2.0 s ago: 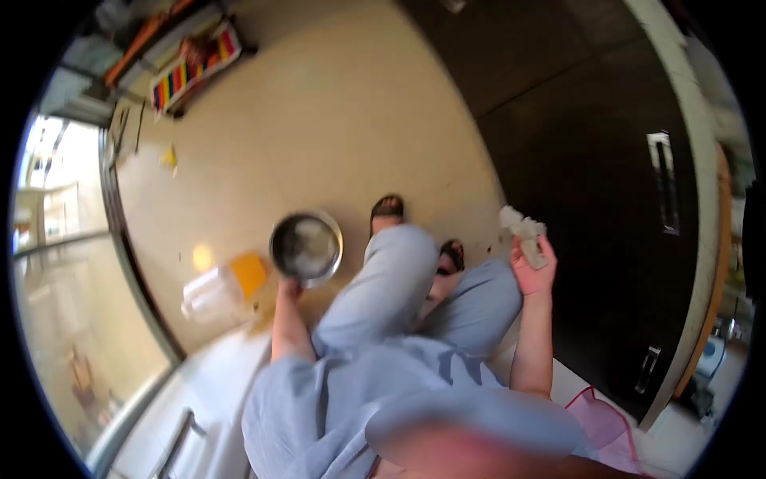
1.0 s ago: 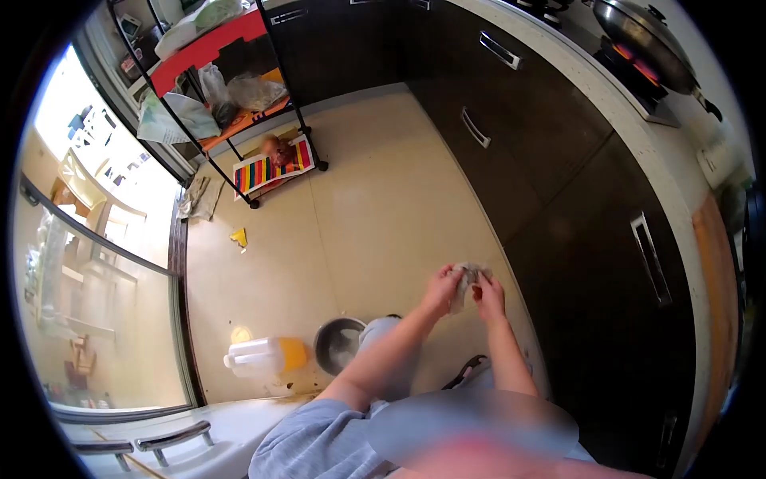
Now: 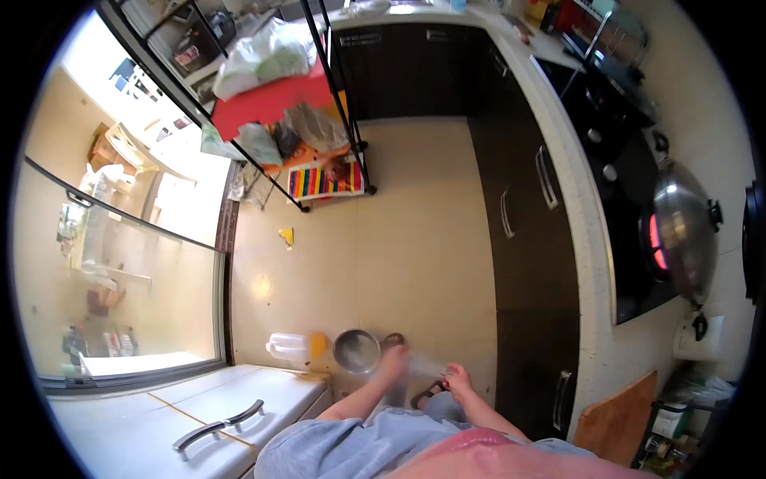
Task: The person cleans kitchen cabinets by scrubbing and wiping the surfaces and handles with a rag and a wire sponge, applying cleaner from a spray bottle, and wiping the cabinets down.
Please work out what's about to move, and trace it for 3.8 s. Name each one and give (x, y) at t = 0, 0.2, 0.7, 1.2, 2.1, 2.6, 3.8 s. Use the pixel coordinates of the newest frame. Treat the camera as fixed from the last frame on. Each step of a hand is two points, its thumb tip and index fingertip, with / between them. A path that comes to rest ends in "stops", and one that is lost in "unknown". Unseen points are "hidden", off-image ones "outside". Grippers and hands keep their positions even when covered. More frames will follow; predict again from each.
small grey-white rag: (424, 365) (418, 366) (316, 247) (385, 53) outside stops
left hand: (408, 354)/(406, 350) (393, 353)/(388, 353) (316, 225)/(314, 235) (384, 39)/(386, 50) outside outside outside
right hand: (446, 376)/(450, 364) (448, 365)/(450, 350) (394, 236)/(392, 231) (392, 46)/(388, 53) outside outside outside

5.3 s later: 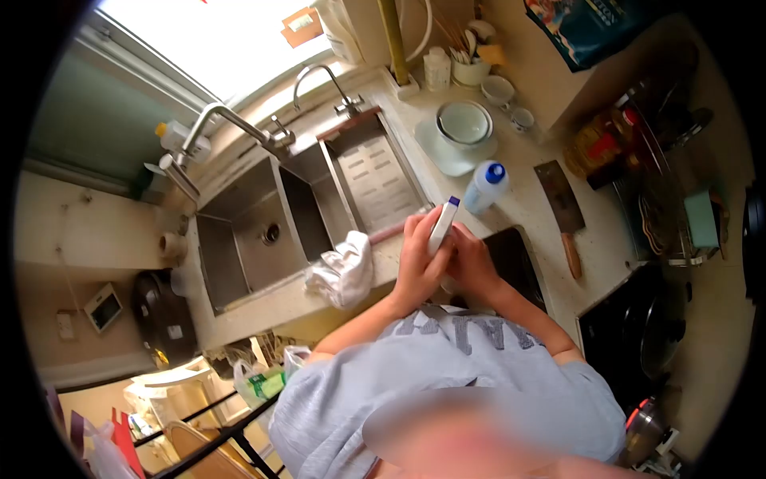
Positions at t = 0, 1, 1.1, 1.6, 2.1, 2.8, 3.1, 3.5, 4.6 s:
small grey-white rag: hidden (482, 411) (485, 417) (496, 440) (500, 462) outside (510, 475) (500, 457) (442, 440)
white spray bottle with blue nozzle: (442, 230) (480, 389) (488, 398) (495, 427) (494, 453) (505, 478) (507, 468) (514, 448) (515, 438)
left hand: (445, 237)/(440, 204) (501, 393)/(493, 374) (507, 395)/(497, 378) (444, 456)/(437, 450) outside outside (510, 472)/(508, 468) (498, 455)/(499, 455) (449, 444)/(447, 441)
right hand: (432, 257)/(441, 229) (473, 389)/(495, 366) (484, 395)/(500, 377) (493, 428)/(505, 415) (490, 455)/(496, 445) outside/(512, 472) (507, 470)/(515, 463) (514, 449)/(521, 444) (514, 442)/(521, 438)

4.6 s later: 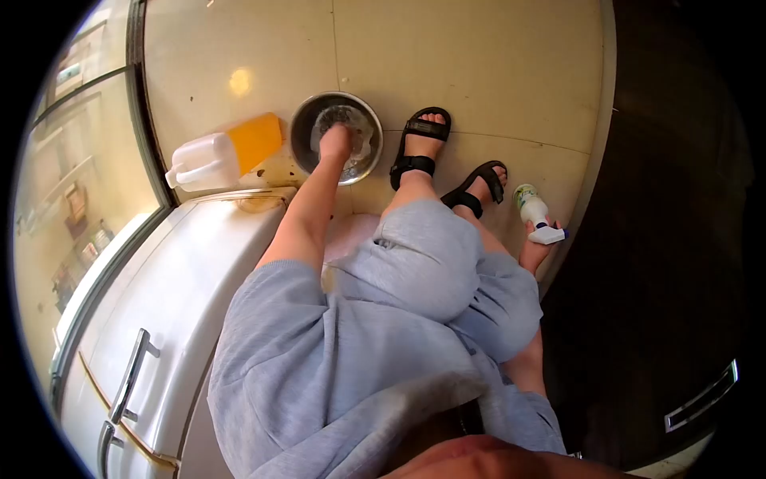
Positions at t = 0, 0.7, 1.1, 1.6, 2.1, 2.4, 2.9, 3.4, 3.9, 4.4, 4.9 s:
small grey-white rag: (336, 120) (337, 130) (348, 133) (319, 144) (319, 150) (313, 157) (307, 149) (301, 149) (298, 152) (523, 156) (607, 275)
white spray bottle with blue nozzle: (536, 212) (532, 218) (532, 219) (534, 223) (534, 223) (534, 223) (534, 223) (533, 228) (544, 238) (578, 335) (539, 312)
left hand: (353, 140)/(351, 134) (328, 120)/(328, 124) (350, 130)/(349, 129) (308, 140)/(315, 132) (306, 140)/(317, 138) (292, 137)/(304, 151) (299, 132)/(304, 137) (291, 129)/(298, 138) (307, 142)/(304, 138) (532, 135)/(537, 134) (623, 264)/(625, 272)
right hand: (530, 222)/(553, 219) (532, 227)/(554, 228) (530, 229)/(552, 228) (515, 291)/(535, 290) (483, 319)/(502, 314) (487, 308)/(505, 301) (516, 258)/(530, 247) (518, 232)/(553, 237) (548, 246)/(566, 244) (594, 371)/(625, 352) (564, 316)/(568, 306)

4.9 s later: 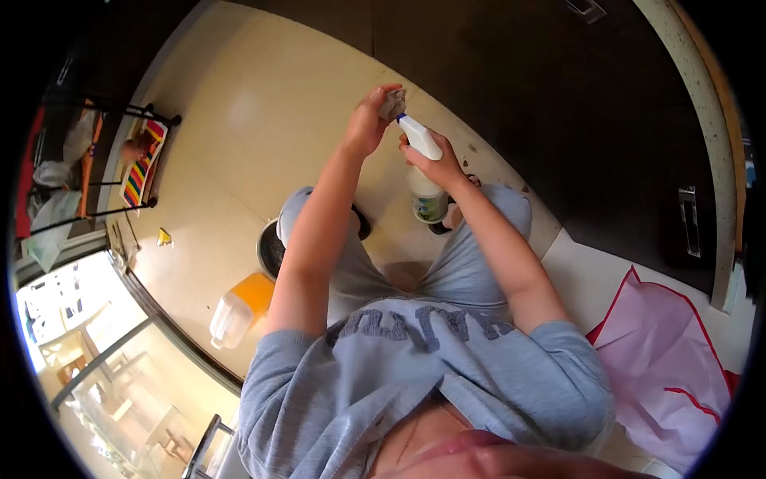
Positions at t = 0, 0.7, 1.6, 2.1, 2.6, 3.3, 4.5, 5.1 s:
small grey-white rag: (393, 104) (407, 95) (411, 91) (409, 90) (409, 91) (358, 68) (357, 72) outside
white spray bottle with blue nozzle: (424, 174) (433, 163) (437, 157) (432, 153) (433, 152) hidden (276, 198) (276, 198)
left hand: (379, 89)/(397, 87) (393, 82)/(413, 81) (395, 77)/(416, 77) (394, 77)/(415, 77) (394, 77)/(414, 77) (337, 61)/(355, 52) (340, 64)/(358, 55) outside
right hand: (407, 149)/(405, 144) (419, 136)/(421, 133) (422, 129)/(425, 126) (418, 130)/(422, 126) (416, 132)/(421, 125) (359, 144)/(368, 123) (382, 89)/(375, 84) (519, 148)/(514, 140)

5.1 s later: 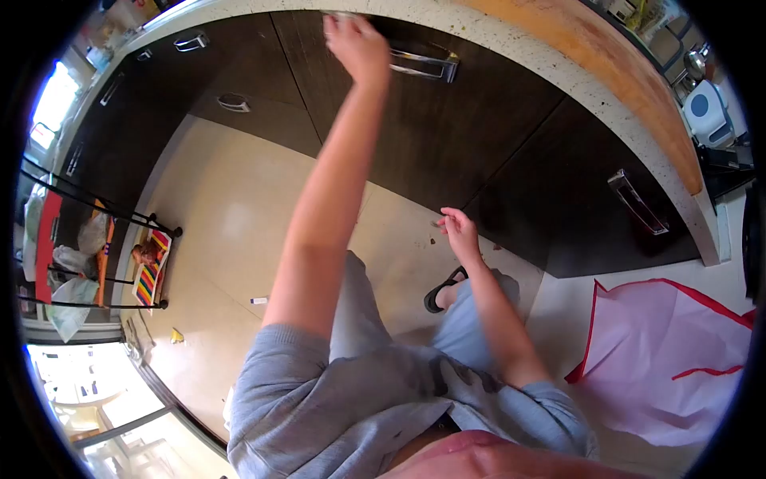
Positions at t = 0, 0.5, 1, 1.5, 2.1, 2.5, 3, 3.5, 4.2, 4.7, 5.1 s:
small grey-white rag: (342, 17) (379, 23) (381, 27) (471, 55) (486, 70) (485, 106) (489, 84) (485, 73) (547, 106) (487, 76) (519, 78)
left hand: (356, 17)/(356, 25) (396, 25)/(375, 12) (387, 37)/(375, 27) (465, 51)/(462, 47) (481, 76)/(485, 69) (479, 113)/(485, 107) (478, 100)/(491, 81) (502, 101)/(483, 62) (551, 145)/(553, 100) (498, 117)/(494, 76) (527, 126)/(522, 79)

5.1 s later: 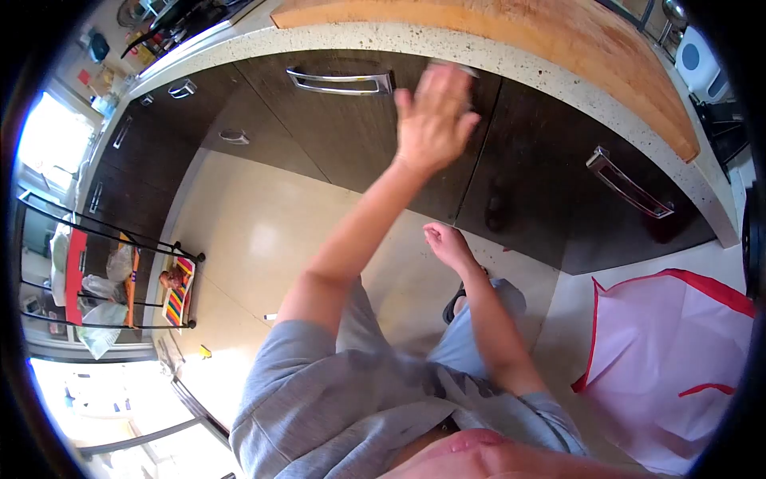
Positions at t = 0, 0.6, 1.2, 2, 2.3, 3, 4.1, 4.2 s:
small grey-white rag: (452, 72) (401, 63) (410, 65) (270, 65) (235, 69) (198, 244) hidden hidden
left hand: (474, 120)/(454, 71) (433, 64)/(375, 50) (464, 96)/(431, 63) (275, 68)/(268, 63) (241, 69)/(234, 66) (200, 246)/(200, 247) (160, 293)/(165, 302) (153, 290)/(158, 298)
right hand: (427, 232)/(426, 230) (426, 235)/(426, 231) (422, 237)/(422, 233) (397, 240)/(399, 235) (355, 256)/(358, 256) (379, 299)/(382, 296) outside outside

